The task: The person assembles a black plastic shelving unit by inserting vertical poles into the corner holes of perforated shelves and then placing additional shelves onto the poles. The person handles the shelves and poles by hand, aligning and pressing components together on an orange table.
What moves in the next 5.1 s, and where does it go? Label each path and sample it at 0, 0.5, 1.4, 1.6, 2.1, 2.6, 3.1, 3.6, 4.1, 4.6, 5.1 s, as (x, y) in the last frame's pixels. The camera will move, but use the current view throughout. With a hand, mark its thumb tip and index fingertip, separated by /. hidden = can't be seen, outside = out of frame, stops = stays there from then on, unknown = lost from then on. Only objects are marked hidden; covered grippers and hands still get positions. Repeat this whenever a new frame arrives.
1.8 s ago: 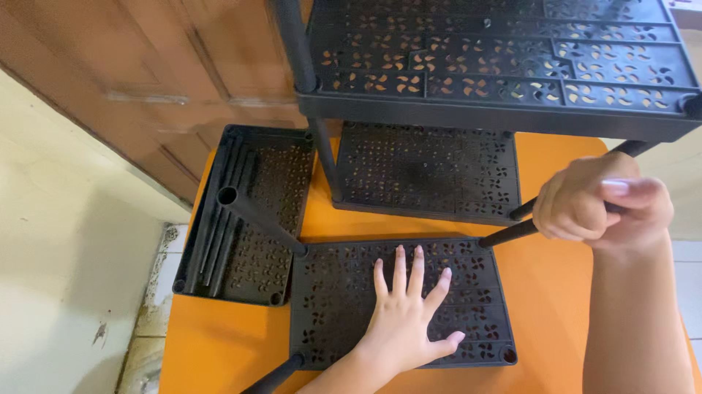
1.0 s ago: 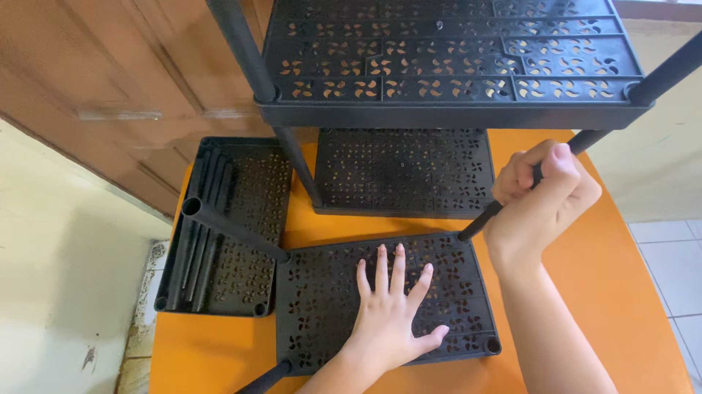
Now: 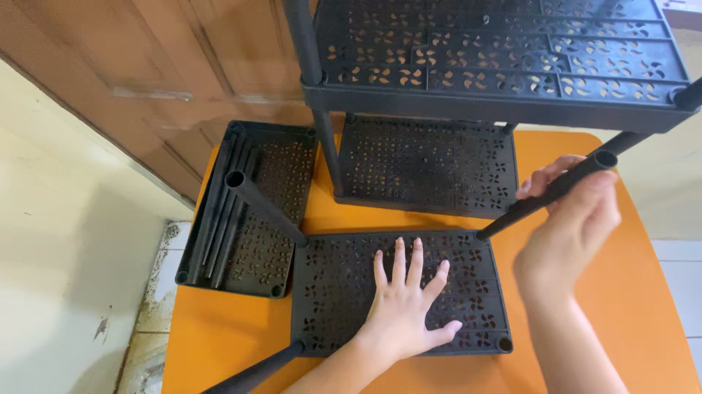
black plastic pole: (543, 197) (538, 203) (532, 198) (533, 207) (534, 219) (537, 214) (540, 222) (534, 211) (540, 210) (537, 205) (529, 199)
black plastic pole: (241, 380) (241, 380) (241, 380) (241, 380) (241, 380) (241, 380) (241, 380) (241, 380) (251, 386) (244, 355) (251, 357)
left hand: (455, 328)/(444, 262) (454, 328)/(442, 263) (454, 325)/(441, 261) (425, 323)/(384, 250) (423, 330)/(383, 254) (424, 327)/(384, 254) (424, 331)/(384, 256) (422, 329)/(384, 263) (280, 352)/(287, 352) (292, 356)/(284, 352) (259, 238)/(261, 202)
right hand: (594, 177)/(550, 180) (533, 175)/(554, 210) (491, 192)/(494, 220) (485, 202)/(492, 233) (489, 244)/(512, 246) (487, 220)/(500, 233) (478, 227)/(505, 250) (474, 238)/(507, 245) (482, 228)/(495, 224) (474, 229)/(492, 224) (471, 228)/(490, 222)

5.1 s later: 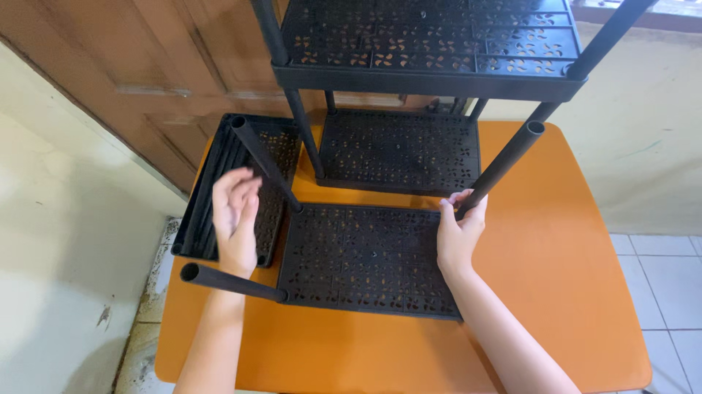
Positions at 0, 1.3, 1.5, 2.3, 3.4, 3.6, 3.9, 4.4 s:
black plastic pole: (494, 173) (491, 171) (492, 172) (494, 168) (499, 169) (492, 166) (494, 163) (496, 158)
left hand: (248, 200)/(252, 175) (136, 263)/(140, 238) (299, 333)/(289, 344) (416, 253)/(396, 204) stops
right hand: (444, 203)/(461, 195) (442, 201)/(459, 194) (442, 201)/(457, 195) (450, 178)/(460, 199) (543, 130)/(515, 144) (546, 112)/(507, 152) (536, 111)/(517, 153) (540, 103)/(505, 133)

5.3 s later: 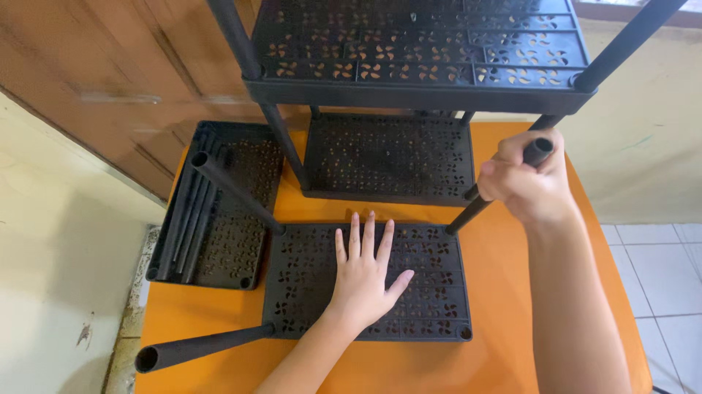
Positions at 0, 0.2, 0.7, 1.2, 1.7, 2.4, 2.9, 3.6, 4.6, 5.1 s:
right hand: (488, 165)/(540, 173) (491, 169)/(534, 172) (474, 171)/(472, 192) (469, 209)/(498, 208) (440, 199)/(455, 214) (449, 231)/(477, 227) (456, 193)/(463, 206) (465, 211)/(493, 216) (471, 179)/(499, 205) (497, 169)/(495, 179)

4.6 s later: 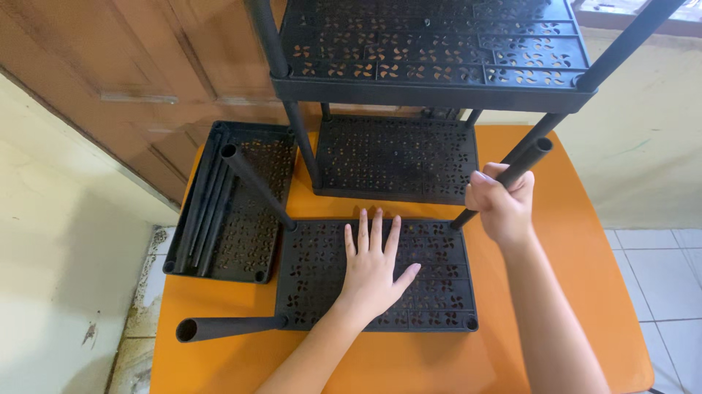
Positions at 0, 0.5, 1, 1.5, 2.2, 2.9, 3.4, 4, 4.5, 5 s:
black plastic pole: (500, 185) (499, 188) (492, 180) (495, 176) (490, 170) stops
black plastic pole: hidden hidden hidden hidden (194, 204) (196, 196) (190, 180) (148, 140) (356, 240) (519, 235)
left hand: (417, 265)/(394, 217) (417, 266)/(395, 218) (416, 266)/(393, 216) (415, 263)/(393, 213) (323, 340)/(325, 323) (221, 243)/(208, 236) (178, 233)/(185, 230) (116, 258)/(114, 236) (261, 246)/(272, 213) (161, 373)/(150, 337)
right hand: (478, 175)/(504, 199) (504, 163)/(502, 173) (534, 127)/(515, 168) (526, 133)/(527, 169) (434, 281)/(481, 227) (421, 272)/(450, 227) (422, 273)/(449, 228) (424, 273)/(449, 228) (440, 252)/(432, 195) (591, 234)/(591, 225)

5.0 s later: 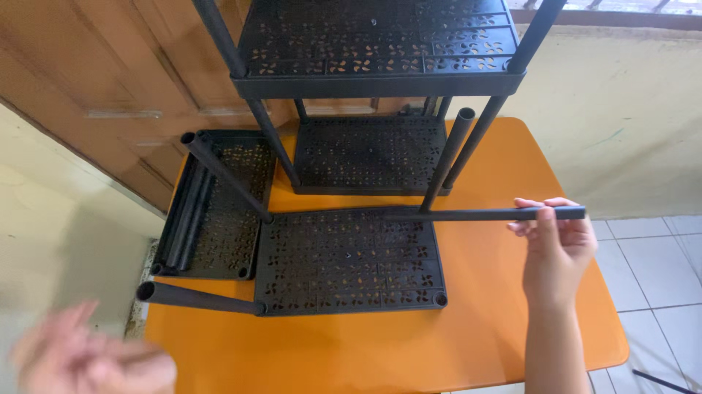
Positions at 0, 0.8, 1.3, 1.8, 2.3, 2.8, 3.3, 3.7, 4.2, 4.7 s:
black perforated plastic shelf: (349, 260) (349, 260) (349, 260) (349, 260) (349, 260) (349, 260) (350, 246) stops
black plastic pole: (484, 214) (515, 230) (524, 236) (499, 246) (471, 254) stops
left hand: (139, 339)/(129, 306) (382, 251)/(376, 210) stops
right hand: (547, 207)/(547, 200) (555, 186)/(552, 187) (557, 200)/(560, 197) (526, 232)/(515, 224) (505, 267)/(485, 270) (530, 268)/(497, 281) (512, 266)/(498, 235) (515, 234)/(492, 271) (487, 244)/(504, 273) (514, 239)/(492, 261)

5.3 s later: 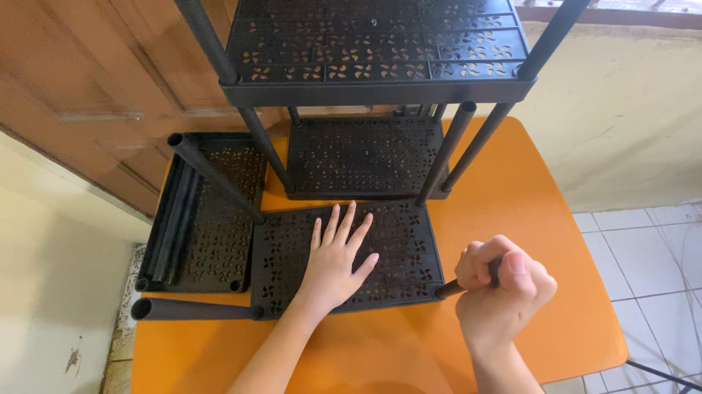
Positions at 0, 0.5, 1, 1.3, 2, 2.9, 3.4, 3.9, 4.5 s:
right hand: (521, 254)/(489, 284) (494, 241)/(503, 275) (536, 272)/(479, 266) (526, 251)/(485, 279) (506, 237)/(509, 275) (525, 271)/(487, 254) (526, 242)/(495, 278) (503, 242)/(514, 269) (416, 237)/(416, 223)

